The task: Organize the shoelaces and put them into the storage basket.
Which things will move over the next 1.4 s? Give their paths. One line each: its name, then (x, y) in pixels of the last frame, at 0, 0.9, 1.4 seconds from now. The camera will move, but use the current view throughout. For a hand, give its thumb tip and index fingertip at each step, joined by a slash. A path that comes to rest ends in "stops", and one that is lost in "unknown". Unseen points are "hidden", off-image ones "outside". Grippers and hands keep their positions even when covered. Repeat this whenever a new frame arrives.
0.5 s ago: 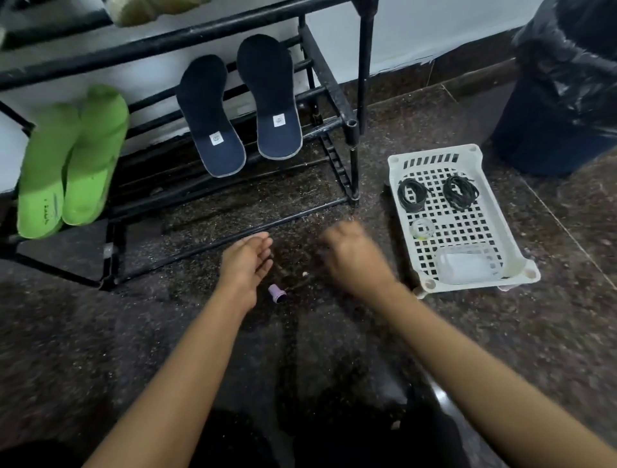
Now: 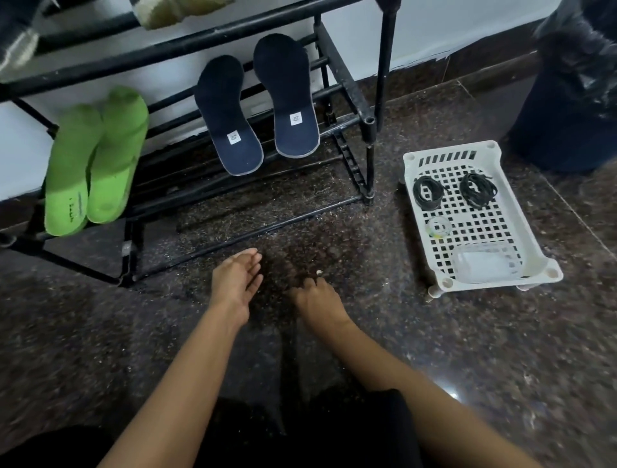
small purple plastic cap: (368, 263) (497, 216) (500, 219)
left hand: (250, 254)/(257, 249) (408, 266)/(418, 269) (436, 277)/(434, 262)
right hand: (303, 292)/(297, 287) (499, 218)/(489, 210) (512, 289)/(531, 271)

